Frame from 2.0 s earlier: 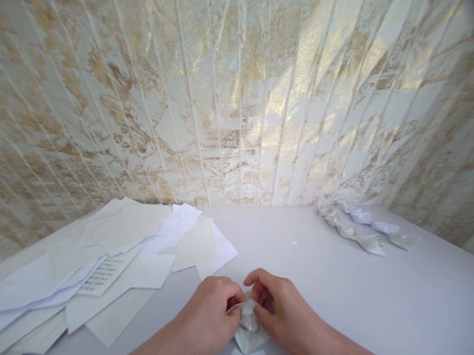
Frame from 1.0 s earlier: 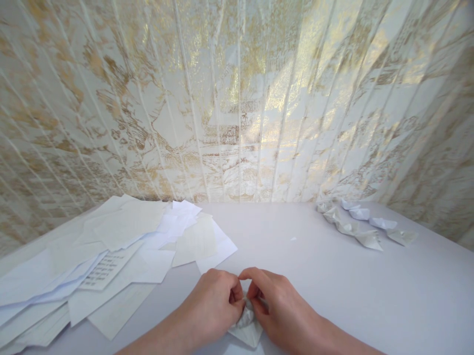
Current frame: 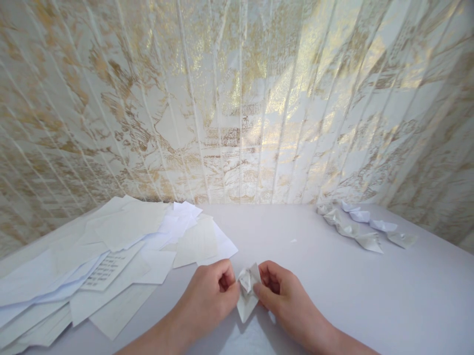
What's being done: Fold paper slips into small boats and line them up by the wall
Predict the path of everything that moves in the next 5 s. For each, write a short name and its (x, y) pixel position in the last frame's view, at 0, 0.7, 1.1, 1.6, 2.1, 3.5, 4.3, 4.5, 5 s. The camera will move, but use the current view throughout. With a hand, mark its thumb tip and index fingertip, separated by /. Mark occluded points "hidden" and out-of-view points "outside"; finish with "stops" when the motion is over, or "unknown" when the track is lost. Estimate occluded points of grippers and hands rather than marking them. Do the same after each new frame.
small folded paper boat: (247, 290) (251, 314) (250, 314) (248, 310) (243, 313) (242, 329) (244, 331) (243, 316) (243, 318)
left hand: (235, 283)/(229, 290) (240, 299)/(242, 309) (241, 296)/(243, 311) (236, 295)/(235, 306) (237, 297)/(238, 306) (234, 314)/(238, 319) (234, 314)/(240, 322) (239, 307)/(248, 301) (251, 307)/(247, 290)
right hand: (257, 289)/(255, 291) (261, 299)/(244, 291) (259, 297)/(242, 292) (261, 295)/(247, 287) (260, 300)/(245, 298) (260, 304)/(249, 309) (259, 312)/(252, 326) (258, 295)/(250, 309) (256, 292)/(247, 306)

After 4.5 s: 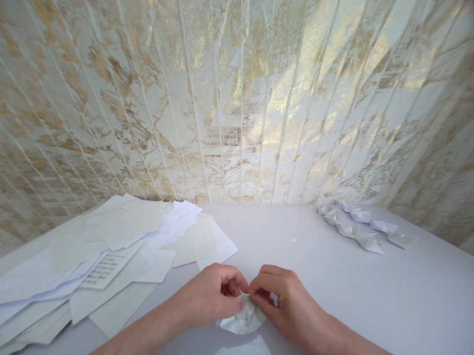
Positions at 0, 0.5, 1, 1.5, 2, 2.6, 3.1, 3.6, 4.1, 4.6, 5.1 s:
small folded paper boat: (243, 316) (243, 317) (245, 305) (252, 309) (254, 302) (248, 296) (249, 288) (237, 286) (238, 283) (244, 280) (246, 280)
left hand: (239, 307)/(248, 301) (250, 307)/(247, 290) (247, 297)/(244, 282) (254, 286)/(242, 300) (252, 281)/(246, 302) (240, 308)/(246, 294) (233, 299)/(240, 278) (221, 287)/(230, 272) (225, 280)/(230, 269) (230, 281)/(236, 293) (244, 284)/(236, 301)
right hand: (257, 295)/(250, 309) (256, 292)/(247, 306) (251, 287)/(249, 286) (262, 284)/(254, 291) (264, 280)/(258, 286) (263, 282)/(256, 284) (264, 289)/(255, 274) (264, 292)/(251, 300) (262, 289)/(249, 300) (265, 288)/(252, 293) (250, 286)/(254, 303)

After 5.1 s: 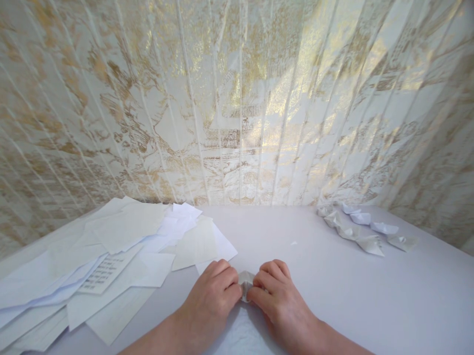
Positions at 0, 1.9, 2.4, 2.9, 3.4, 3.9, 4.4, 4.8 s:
small folded paper boat: (245, 285) (301, 271) (425, 257) (432, 257) (427, 254) stops
cream paper slip with handwriting: (194, 246) (194, 246) (194, 246) (194, 246) (199, 241) (196, 242) (239, 290) (247, 301)
left hand: (243, 288)/(236, 305) (248, 309)/(252, 301) unknown
right hand: (250, 290)/(254, 308) (307, 283)/(305, 296) (433, 269)/(423, 274) (437, 261)/(422, 258) (317, 249)/(310, 245) (271, 281)/(263, 288) (296, 259)/(281, 240) (270, 288)/(261, 287)

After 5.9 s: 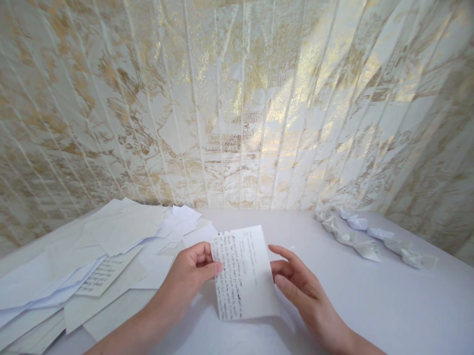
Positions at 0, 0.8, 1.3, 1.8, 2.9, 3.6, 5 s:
cream paper slip with handwriting: (244, 273) (251, 308) (254, 306) (245, 306) (245, 303) (245, 302) (242, 313)
left hand: (224, 265)/(223, 265) (225, 326)/(232, 329) (233, 335)/(252, 312) unknown
right hand: (277, 276)/(269, 252) (273, 310)/(282, 331) (268, 304)/(272, 313) (266, 299)/(268, 311) (265, 296)/(265, 307) (266, 305)/(259, 276) (269, 316)/(254, 283)

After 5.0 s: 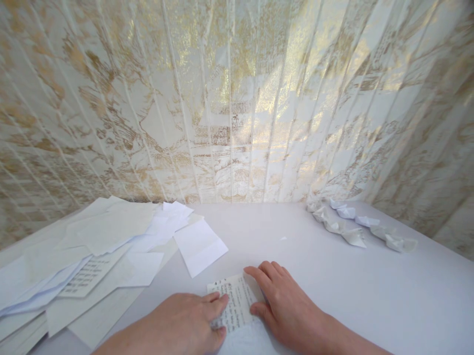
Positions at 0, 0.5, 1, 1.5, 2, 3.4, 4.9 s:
cream paper slip with handwriting: (235, 304) (235, 303) (236, 305) (237, 309) (239, 294) (242, 287) (240, 306)
right hand: (259, 305)/(245, 275) (264, 311)/(249, 266) (264, 313)/(249, 264) (255, 312)/(255, 292) (262, 304)/(254, 307) (258, 305)/(249, 317) (258, 306)/(259, 314)

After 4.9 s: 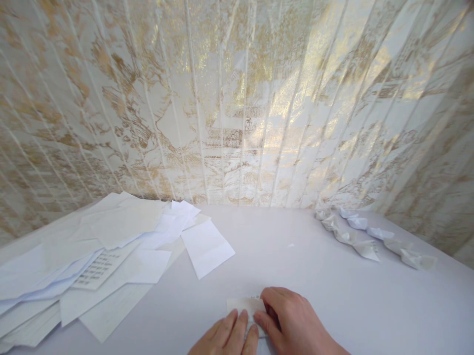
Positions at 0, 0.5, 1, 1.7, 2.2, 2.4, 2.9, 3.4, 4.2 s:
cream paper slip with handwriting: (247, 312) (249, 310) (247, 311) (249, 317) (251, 320) (249, 319) (249, 318) (251, 321) (250, 305)
right hand: (265, 314)/(266, 323) (278, 319)/(269, 298) (272, 314)/(263, 301) (262, 329)/(262, 299) (277, 317)/(264, 300) (262, 307)/(262, 291) (262, 316)/(262, 288) (269, 344)/(265, 301) (278, 335)/(259, 334)

